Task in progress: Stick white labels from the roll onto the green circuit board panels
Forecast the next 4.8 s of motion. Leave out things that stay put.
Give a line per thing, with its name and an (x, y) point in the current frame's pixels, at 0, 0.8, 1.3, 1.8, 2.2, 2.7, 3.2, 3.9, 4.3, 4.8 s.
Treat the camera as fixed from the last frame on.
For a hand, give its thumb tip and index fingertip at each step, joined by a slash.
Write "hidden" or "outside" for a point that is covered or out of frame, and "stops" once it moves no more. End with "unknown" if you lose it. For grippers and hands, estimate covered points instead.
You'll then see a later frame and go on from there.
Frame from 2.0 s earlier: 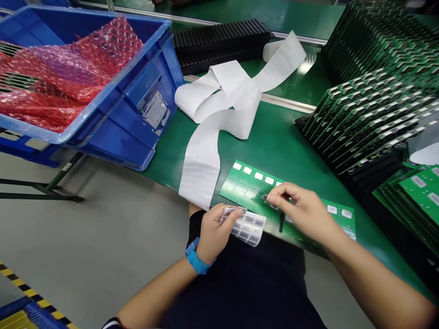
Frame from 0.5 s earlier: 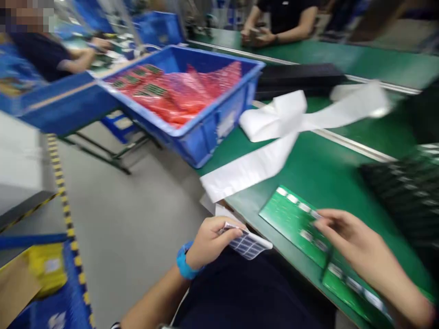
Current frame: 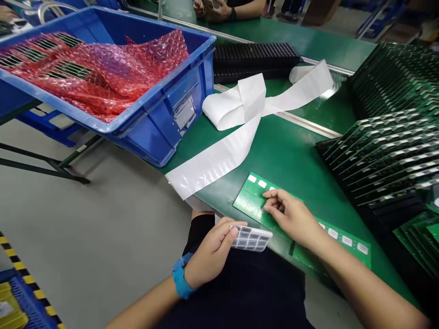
sheet of white labels: (250, 238) (255, 244) (252, 245) (252, 246) (255, 248) (281, 268) (326, 304) outside (413, 307) (356, 272)
green circuit board panel: (262, 205) (262, 205) (262, 205) (262, 205) (262, 205) (335, 239) outside outside outside outside
green circuit board panel: (336, 250) (336, 250) (336, 250) (336, 250) (336, 250) (328, 267) outside hidden hidden hidden
stack of labelled green panels: (421, 243) (421, 243) (421, 243) (421, 243) (421, 243) (421, 243) (421, 243) outside outside outside
left hand: (237, 230)/(249, 222) (245, 227)/(242, 236) stops
right hand: (268, 205)/(264, 198) (261, 199)/(264, 207) (258, 204)/(259, 203) (246, 195)/(239, 184) (255, 199)/(257, 193) (342, 282)/(352, 249) outside outside outside outside

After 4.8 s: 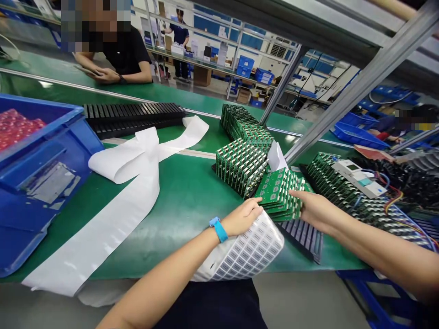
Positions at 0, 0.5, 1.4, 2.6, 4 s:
sheet of white labels: (246, 252) (237, 251) (238, 252) (239, 262) (244, 269)
stack of labelled green panels: (280, 198) (269, 192) (273, 196) (276, 202) (279, 202)
left hand: (263, 208)/(263, 216) (252, 205)/(251, 212) (250, 214)/(248, 221) (257, 224)/(252, 230) (264, 233)/(259, 237)
right hand: (286, 189)/(281, 189) (267, 200)/(262, 178) (269, 207)/(271, 183) (276, 203)/(271, 190) (274, 203)/(270, 191)

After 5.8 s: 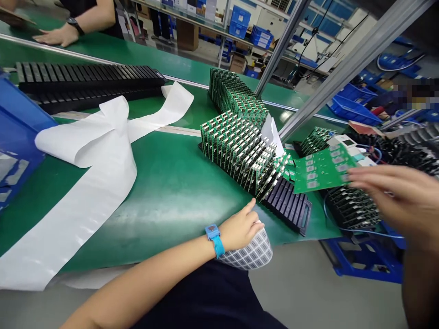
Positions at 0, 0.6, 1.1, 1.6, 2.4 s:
sheet of white labels: (248, 249) (248, 248) (246, 247) (245, 247) (246, 241)
green circuit board panel: (322, 170) (291, 173) (275, 172) (271, 175) (276, 174)
left hand: (264, 226)/(259, 231) (261, 222)/(256, 227) (258, 222)/(254, 226) (257, 222)/(253, 226) (256, 217)/(252, 222)
right hand: (354, 182)/(351, 181) (284, 191)/(279, 188) (278, 172)/(270, 160) (274, 169)/(271, 168) (279, 162)/(271, 159)

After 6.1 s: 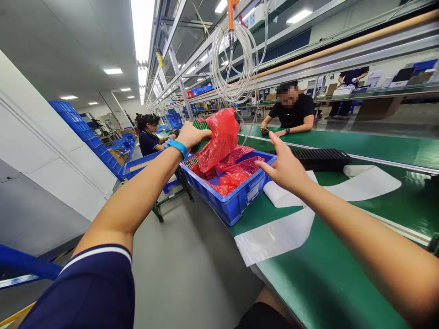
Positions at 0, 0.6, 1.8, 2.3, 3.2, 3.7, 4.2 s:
loose red bubble wrap sheet: (223, 135) hidden (234, 164) stops
red bubble wrap wrapper: (204, 144) (188, 173) (337, 279) (337, 283) (337, 291) (347, 295) (325, 268)
stack of unlabelled green panels: (200, 133) (185, 173) (337, 273) (337, 277) (337, 283) (341, 281) (355, 293)
left hand: (212, 135)/(200, 130) (165, 181)/(170, 174) (349, 260)/(339, 243) unknown

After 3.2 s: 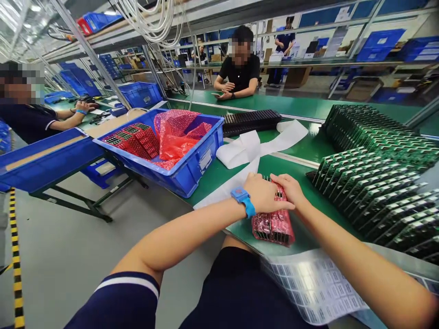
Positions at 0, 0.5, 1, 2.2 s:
red bubble wrap wrapper: (272, 218) (278, 217) (264, 205) (211, 206)
stack of unlabelled green panels: (272, 212) (274, 209) (282, 214) (268, 208)
left hand: (294, 205)/(269, 200) (270, 186)/(263, 203) (257, 164)/(258, 186) (256, 220)/(244, 194)
right hand: (270, 175)/(279, 182) (275, 174)/(283, 182) (279, 214)/(285, 192) (279, 217)/(280, 194)

